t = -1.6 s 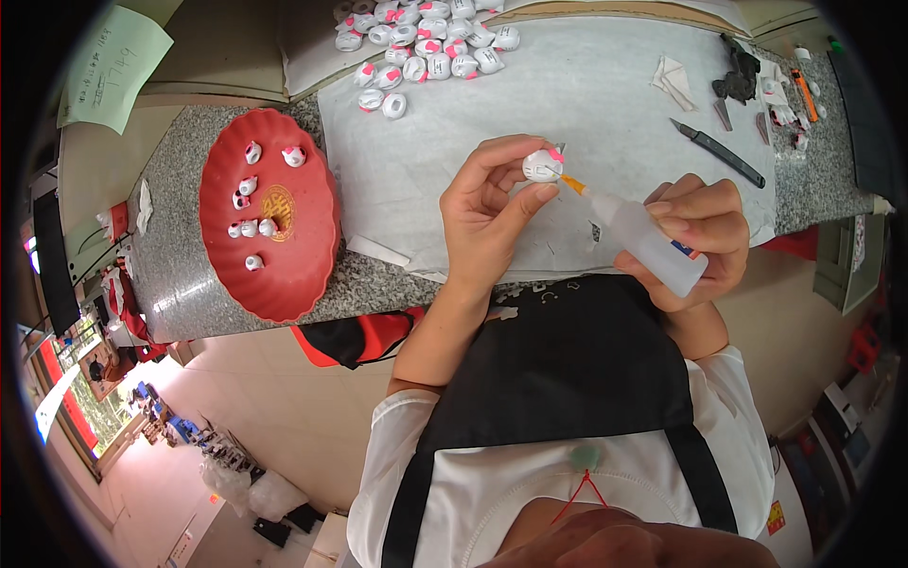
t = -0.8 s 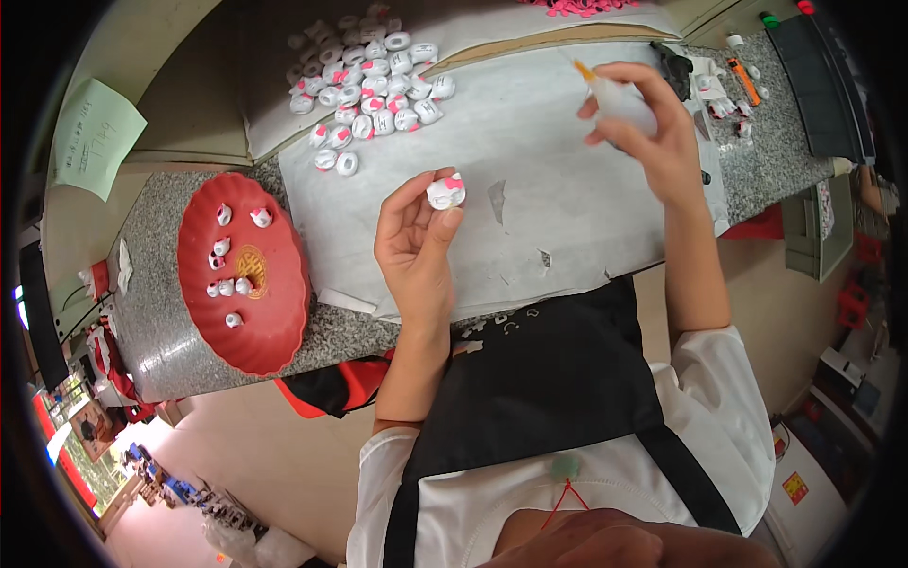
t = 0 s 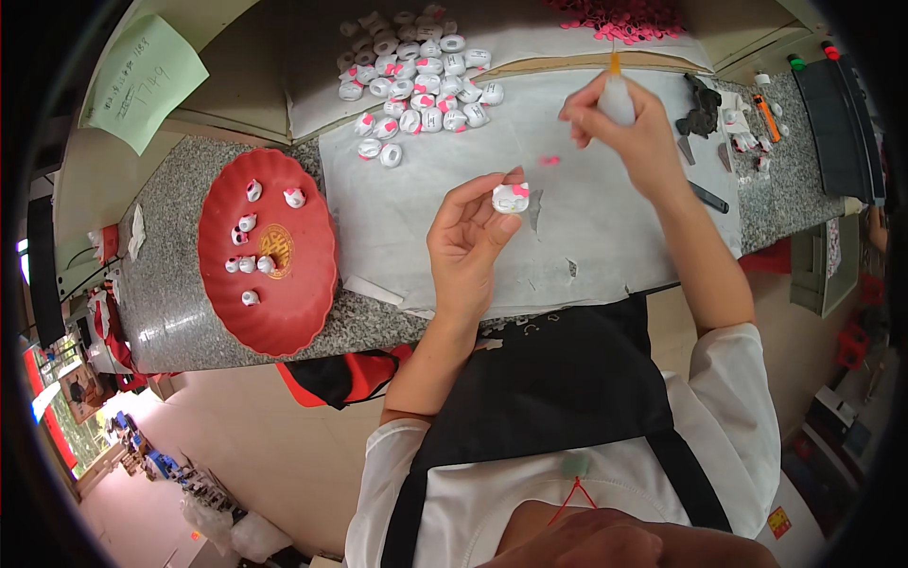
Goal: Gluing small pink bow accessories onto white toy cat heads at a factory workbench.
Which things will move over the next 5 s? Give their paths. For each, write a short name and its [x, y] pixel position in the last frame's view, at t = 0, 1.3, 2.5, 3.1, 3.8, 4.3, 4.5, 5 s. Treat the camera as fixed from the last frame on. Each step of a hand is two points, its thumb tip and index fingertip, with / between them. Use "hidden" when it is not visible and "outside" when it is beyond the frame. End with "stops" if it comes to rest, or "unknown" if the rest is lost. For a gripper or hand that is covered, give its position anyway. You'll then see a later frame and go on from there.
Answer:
translucent glue bottle with orange nozzle: [616, 99] [605, 227] [596, 212] [590, 228] [592, 227] [588, 235] [586, 236] [604, 209]
white toy cat head: [511, 197] [474, 197] [524, 217] [535, 235] [535, 227] [530, 241] [529, 245] [257, 214]
small pink accessory: [550, 160] [551, 235] [524, 231] [537, 249] [537, 241] hidden hidden hidden
left hand: [516, 217]/[495, 175] [484, 217]/[457, 178] [530, 240]/[516, 200] [531, 255]/[523, 222] [531, 248]/[522, 211] [527, 257]/[517, 230] [524, 260]/[516, 236] [340, 194]/[321, 178]
right hand: [577, 112]/[576, 113] [554, 247]/[564, 230] [544, 232]/[556, 212] [540, 255]/[540, 217] [548, 242]/[541, 210] [545, 260]/[539, 229] [543, 262]/[537, 232] [567, 226]/[555, 180]

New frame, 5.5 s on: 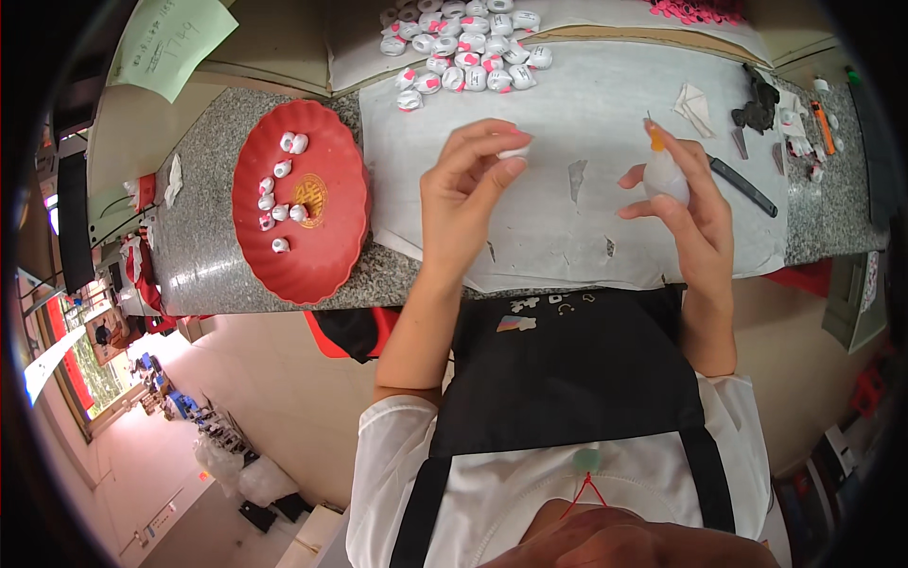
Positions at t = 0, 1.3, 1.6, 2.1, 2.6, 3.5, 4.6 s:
translucent glue bottle with orange nozzle: [664, 173] [649, 255] [655, 256] [650, 254] [649, 256] outside [624, 139]
white toy cat head: [514, 151] [553, 173] [556, 175] [559, 179] [559, 176] [537, 160] [555, 169]
left hand: [519, 167]/[518, 140] [559, 196]/[543, 149] [560, 199]/[543, 152] [567, 203]/[552, 155] [565, 198]/[551, 158] [543, 179]/[522, 142] [557, 193]/[538, 146]
right hand: [663, 196]/[654, 154] [613, 279]/[670, 239] [615, 273]/[672, 239] [610, 273]/[667, 239] [607, 271]/[663, 233] [630, 3]/outside [586, 154]/[587, 147]

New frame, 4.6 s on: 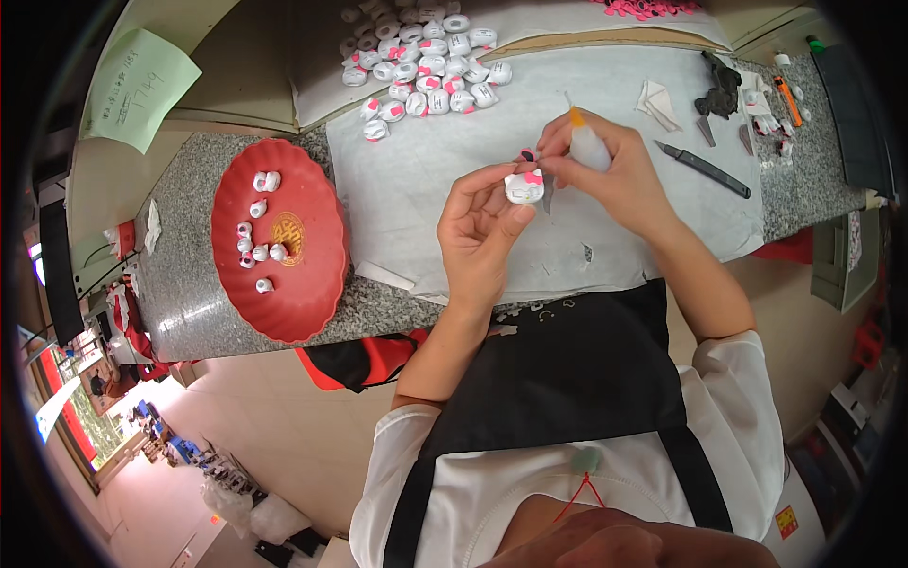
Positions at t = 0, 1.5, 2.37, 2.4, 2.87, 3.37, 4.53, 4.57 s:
translucent glue bottle with orange nozzle: [589, 146] [592, 208] [601, 199] [600, 199] [598, 205] [600, 202] [684, 174] [686, 177]
white toy cat head: [524, 186] [533, 204] [545, 210] [544, 209] [543, 207] [546, 212] [233, 241] [233, 241]
white toy cat head: [376, 129] [376, 129] [376, 129] [376, 129] [376, 129] [376, 129] [523, 174] [526, 176]
small pink accessory: [528, 155] [543, 219] [548, 225] [548, 224] hidden hidden hidden hidden
left hand: [528, 208]/[505, 164] [534, 228]/[524, 194] [538, 226]/[536, 197] [538, 224]/[538, 197] [541, 225]/[535, 192] [547, 229]/[537, 199] [523, 189]/[510, 159] [526, 192]/[514, 162]
right hand: [553, 166]/[553, 158] [547, 235]/[543, 192] [556, 230]/[555, 201] [556, 228]/[554, 200] [557, 225]/[552, 195] [562, 229]/[554, 199] [666, 198]/[676, 160] [671, 200]/[684, 161]

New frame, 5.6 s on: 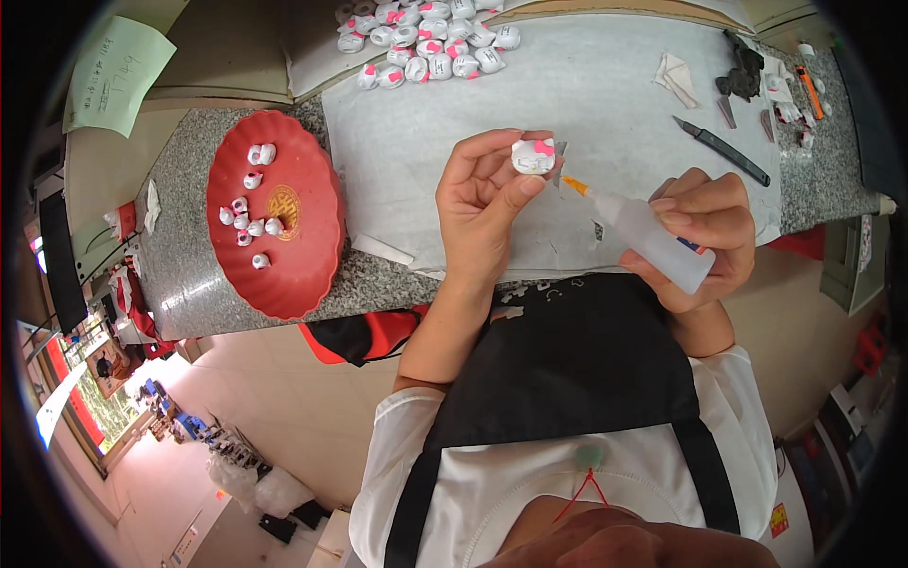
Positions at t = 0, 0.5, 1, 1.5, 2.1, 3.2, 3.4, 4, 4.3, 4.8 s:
translucent glue bottle with orange nozzle: [654, 240] [653, 242] [647, 243] [652, 235] outside [642, 164] [636, 160] [620, 172] [621, 172] [625, 185]
white toy cat head: [533, 156] [538, 159] [538, 161] [541, 158] [509, 147] [540, 157] [546, 158] [540, 164] [556, 177] [558, 183]
left hand: [538, 177]/[513, 129] [542, 182]/[515, 131] [549, 184]/[522, 137] [551, 181]/[533, 138] [521, 168]/[493, 128] [546, 179]/[528, 138] [546, 179]/[535, 143] [539, 185]/[529, 143] [551, 196]/[544, 161] [548, 200]/[547, 164]
right hand: [617, 259]/[671, 221] [605, 259]/[669, 222] [611, 264]/[665, 226] [607, 249]/[667, 213] outside [586, 185]/[598, 168] [579, 184]/[588, 169] [568, 185]/[578, 151] [565, 197]/[561, 157] [569, 207]/[569, 171]

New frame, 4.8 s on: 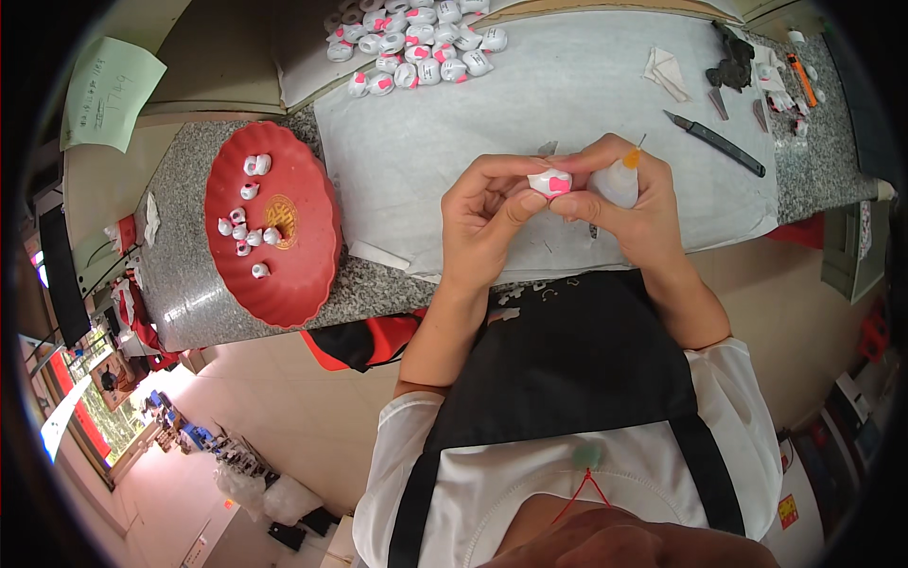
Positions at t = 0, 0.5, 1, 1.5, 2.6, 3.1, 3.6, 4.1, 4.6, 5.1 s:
translucent glue bottle with orange nozzle: [616, 182] [623, 182] [615, 175] [617, 151] [684, 170] [630, 230] [634, 232] [629, 237] [624, 236] [650, 200]
white toy cat head: [453, 70] [453, 70] [453, 70] [453, 70] [514, 150] [514, 158] [515, 158] [523, 161] [527, 167] [516, 157]
left hand: [539, 200]/[537, 165] [547, 205]/[540, 168] [549, 201]/[538, 166] [432, 102]/[431, 74] [524, 170]/[503, 127] [523, 178]/[496, 132] [525, 180]/[499, 133] [530, 183]/[507, 136] [541, 188]/[520, 147] [530, 181]/[508, 138]
right hand: [560, 206]/[559, 171] [569, 206]/[564, 169] [566, 204]/[557, 170] [600, 181]/[597, 121] [666, 194]/[704, 141] [585, 262]/[645, 202] [586, 258]/[647, 209] [588, 265]/[649, 218] [583, 256]/[636, 211] [616, 221]/[665, 171]

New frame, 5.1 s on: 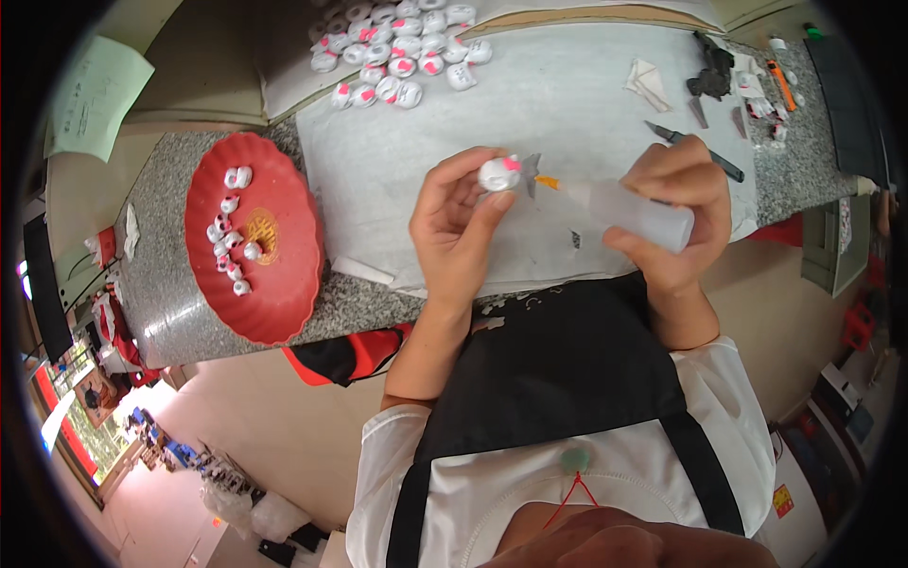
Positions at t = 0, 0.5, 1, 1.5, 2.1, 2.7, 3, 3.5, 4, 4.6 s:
translucent glue bottle with orange nozzle: [634, 214] outside [641, 125] [582, 162] [575, 176] [575, 182] [585, 193] [582, 192] [587, 185] [592, 183]
white toy cat head: [499, 173] [481, 168] [481, 170] [504, 177] [508, 186] [519, 193] [528, 207] [526, 203] [522, 185] [530, 187]
small pink accessory: hidden hidden [564, 141] [510, 189] [521, 197] [526, 206] [531, 222] [530, 211] [529, 201] hidden
left hand: [512, 197]/[490, 154] [491, 188]/[461, 149] [496, 189]/[467, 150] [511, 194]/[490, 163] [508, 210]/[492, 174] [512, 216]/[501, 182] [522, 225]/[510, 195] [516, 217]/[504, 189] [512, 203]/[502, 174] [523, 214]/[508, 178]
right hand: [600, 236]/[649, 187] outside [585, 137]/[591, 130] [533, 183]/[545, 179] [527, 208]/[511, 157] [530, 213]/[519, 176] [537, 227]/[532, 195] [534, 226]/[528, 189] [540, 207]/[525, 171] [544, 207]/[527, 173]

